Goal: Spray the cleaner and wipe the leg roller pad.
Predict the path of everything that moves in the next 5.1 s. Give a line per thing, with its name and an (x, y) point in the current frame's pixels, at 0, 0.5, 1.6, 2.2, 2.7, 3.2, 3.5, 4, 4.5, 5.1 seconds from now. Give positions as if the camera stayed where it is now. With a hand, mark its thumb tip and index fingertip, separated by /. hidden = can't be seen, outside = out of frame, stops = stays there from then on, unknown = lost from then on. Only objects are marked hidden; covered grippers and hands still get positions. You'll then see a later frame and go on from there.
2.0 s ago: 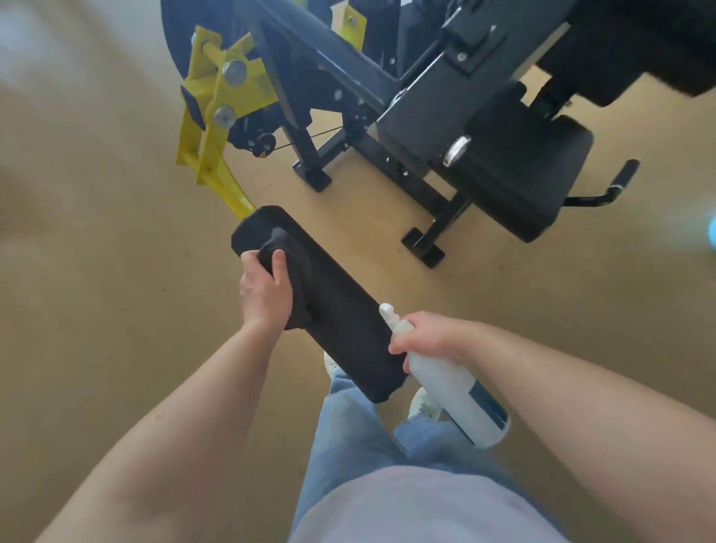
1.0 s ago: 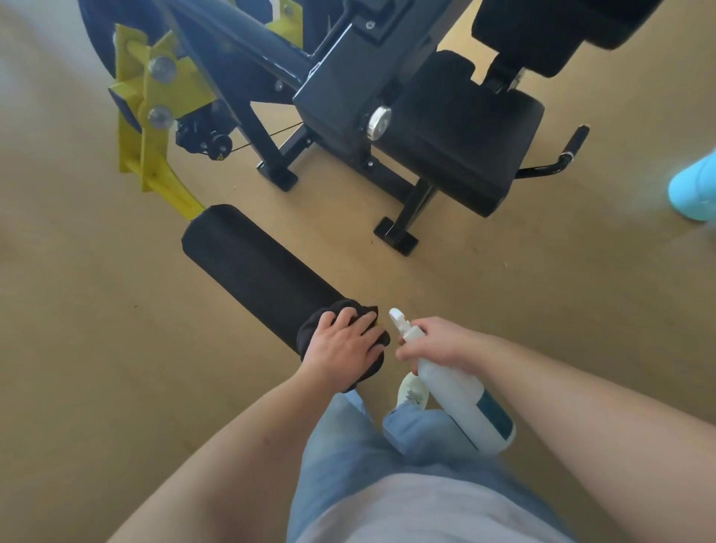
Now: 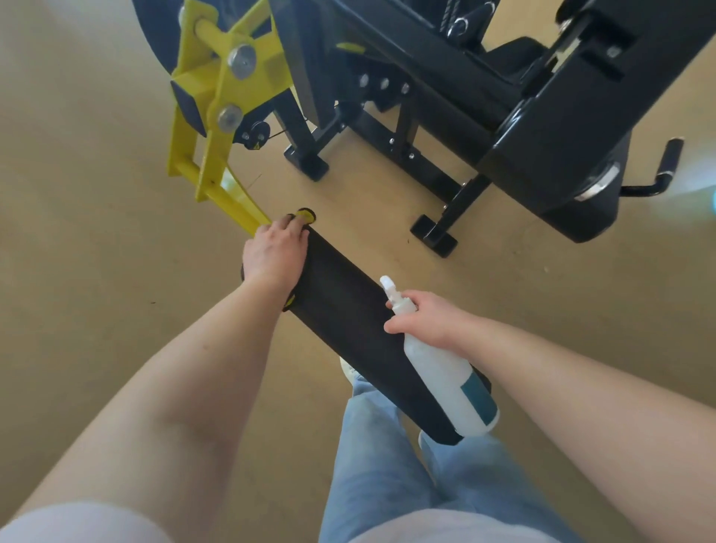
white spray bottle with teal label: (447, 373) (515, 409) (533, 410) (462, 378) (478, 392) (409, 339) (382, 331) (470, 386) (575, 454) (642, 469)
black and yellow cleaning cloth: (280, 246) (327, 286) (365, 300) (279, 241) (258, 248) (279, 312) (273, 308) (289, 320) (372, 338) (476, 379)
left hand: (302, 227)/(298, 222) (386, 287)/(379, 294) (430, 324)/(413, 300) (314, 233)/(303, 220) (276, 247)/(257, 247) (262, 279)/(259, 286) (260, 276)/(259, 285) (284, 288)/(284, 299) (366, 296)/(359, 301) (464, 345)/(454, 324)
right hand: (387, 324)/(386, 305) (454, 355)/(451, 333) (470, 357)/(464, 335) (405, 336)/(411, 325) (414, 354)/(421, 349) (347, 306)/(346, 292) (321, 295)/(335, 291) (402, 345)/(409, 340) (496, 418)/(504, 406) (565, 424)/(566, 410)

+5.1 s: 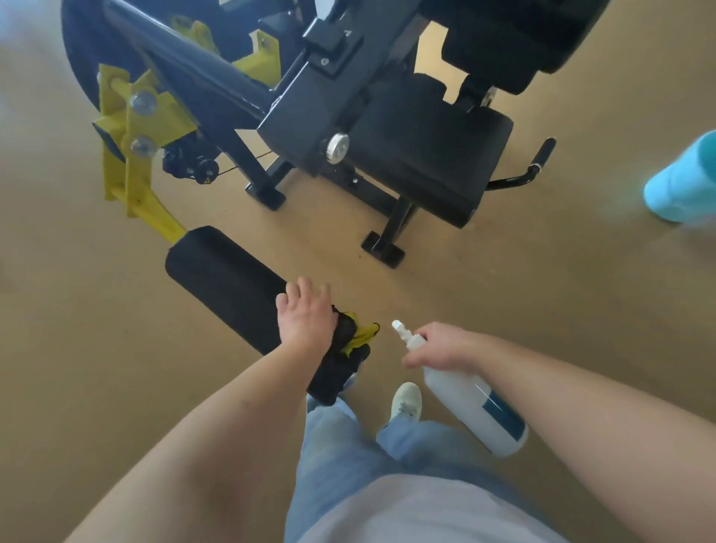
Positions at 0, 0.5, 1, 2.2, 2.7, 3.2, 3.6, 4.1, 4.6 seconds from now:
white spray bottle with teal label: (468, 397) (431, 386) (341, 329) (364, 347) (436, 388) (402, 377) (335, 354) (334, 360) (304, 374)
black and yellow cleaning cloth: (345, 340) (343, 353) (285, 284) (257, 267) (354, 345) (312, 302) (238, 252) (202, 246) (191, 261)
left hand: (330, 310)/(323, 294) (367, 348)/(366, 349) (290, 287)/(296, 287) (266, 274)/(264, 282) (367, 355)/(365, 360) (324, 299)/(321, 302) (248, 249)/(251, 253) (213, 247)/(214, 253) (187, 254)/(194, 259)
right hand: (402, 364)/(412, 357) (375, 347)/(388, 343) (296, 296)/(305, 291) (310, 313)/(318, 303) (377, 345)/(382, 332) (345, 339)/(354, 326) (296, 322)/(307, 314) (286, 333)/(292, 328) (252, 360)/(254, 350)

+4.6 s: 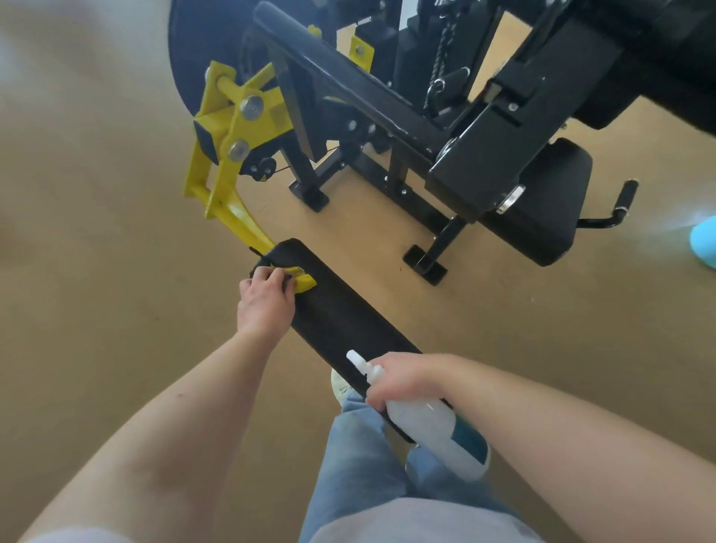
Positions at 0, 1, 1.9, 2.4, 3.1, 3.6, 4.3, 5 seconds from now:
white spray bottle with teal label: (432, 425) (381, 344) (543, 464) (564, 473) (474, 395) (406, 341) (452, 393) (554, 457)
black and yellow cleaning cloth: (288, 280) (266, 282) (386, 328) (455, 385) (385, 333) (305, 264) (323, 297) (437, 389)
left hand: (288, 274)/(287, 276) (248, 266)/(258, 270) (379, 311)/(381, 312) (481, 410)/(472, 402) (399, 347)/(393, 340) (307, 270)/(301, 261) (338, 308)/(326, 289) (454, 415)/(443, 397)
right hand: (370, 401)/(375, 392) (315, 313)/(330, 309) (468, 433)/(470, 414) (496, 416)/(496, 393) (408, 347)/(411, 345) (359, 303)/(362, 304) (399, 349)/(396, 345) (484, 405)/(483, 402)

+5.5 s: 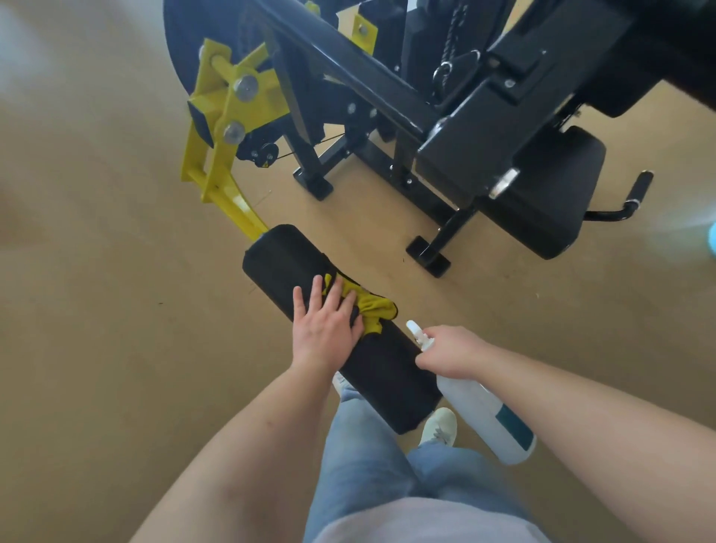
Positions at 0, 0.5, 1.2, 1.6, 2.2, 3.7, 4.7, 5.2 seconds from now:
white spray bottle with teal label: (479, 405) (419, 379) (449, 393) (473, 405) (495, 446) (425, 370) (409, 346) (489, 432)
black and yellow cleaning cloth: (356, 305) (290, 236) (357, 304) (365, 297) (406, 342) (284, 238) (258, 261) (341, 300)
left hand: (362, 313)/(351, 292) (297, 236)/(285, 223) (388, 310)/(381, 314) (378, 298)/(367, 305) (424, 343)/(412, 340) (279, 233)/(279, 230) (243, 234)/(243, 258) (331, 270)/(329, 294)
right hand: (422, 357)/(423, 351) (379, 332)/(386, 334) (407, 335)/(409, 333) (431, 353)/(437, 347) (455, 396)/(461, 392) (373, 334)/(363, 324) (354, 318)/(357, 306) (428, 395)/(419, 366)

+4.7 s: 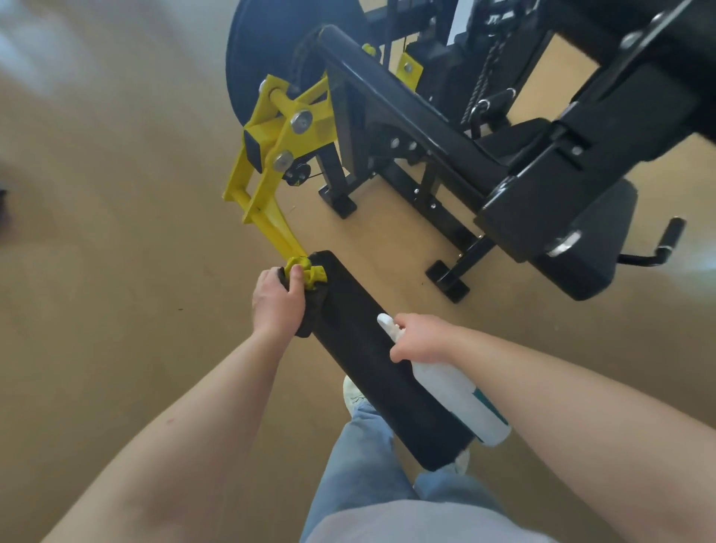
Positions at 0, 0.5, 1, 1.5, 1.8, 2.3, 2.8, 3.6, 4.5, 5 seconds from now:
white spray bottle with teal label: (452, 389) (529, 483) outside outside outside (520, 473) (461, 420) (474, 448) (468, 455) (518, 494)
black and yellow cleaning cloth: (307, 291) (387, 338) (499, 424) (449, 413) (441, 406) (412, 361) (339, 278) (348, 308) (350, 279) (415, 385)
left hand: (294, 264)/(292, 288) (380, 308)/(376, 331) (521, 413)/(491, 417) (487, 453)/(494, 423) (480, 453)/(471, 429) (434, 402)/(430, 376) (356, 302)/(356, 287) (404, 320)/(395, 323) (360, 293)/(358, 282) (449, 387)/(446, 378)
right hand: (397, 355)/(400, 343) (469, 440)/(457, 406) (535, 498)/(522, 450) (545, 511)/(544, 492) (517, 481)/(515, 468) (470, 416)/(465, 398) (425, 366)/(428, 364) (431, 389)/(418, 362) (436, 406)/(430, 364) (478, 425)/(471, 420)

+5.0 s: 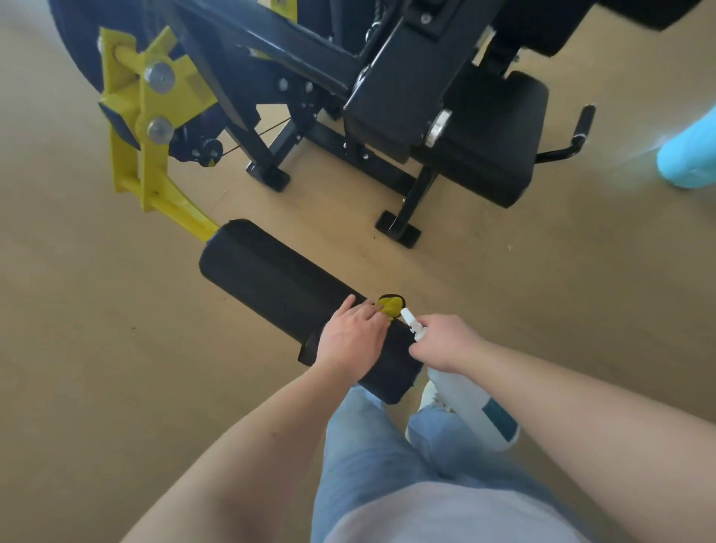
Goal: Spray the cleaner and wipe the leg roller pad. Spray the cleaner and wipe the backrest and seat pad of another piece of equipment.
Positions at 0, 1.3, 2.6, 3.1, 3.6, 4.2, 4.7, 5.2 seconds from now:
white spray bottle with teal label: (468, 397) outside outside outside outside outside outside outside
black and yellow cleaning cloth: (356, 327) (646, 263) outside outside outside outside outside outside
left hand: (388, 318)/(386, 312) (657, 233)/(669, 224) outside outside (623, 24)/(657, 0) outside outside outside
right hand: (421, 346)/(415, 343) (699, 257)/(703, 219) outside outside outside outside outside outside

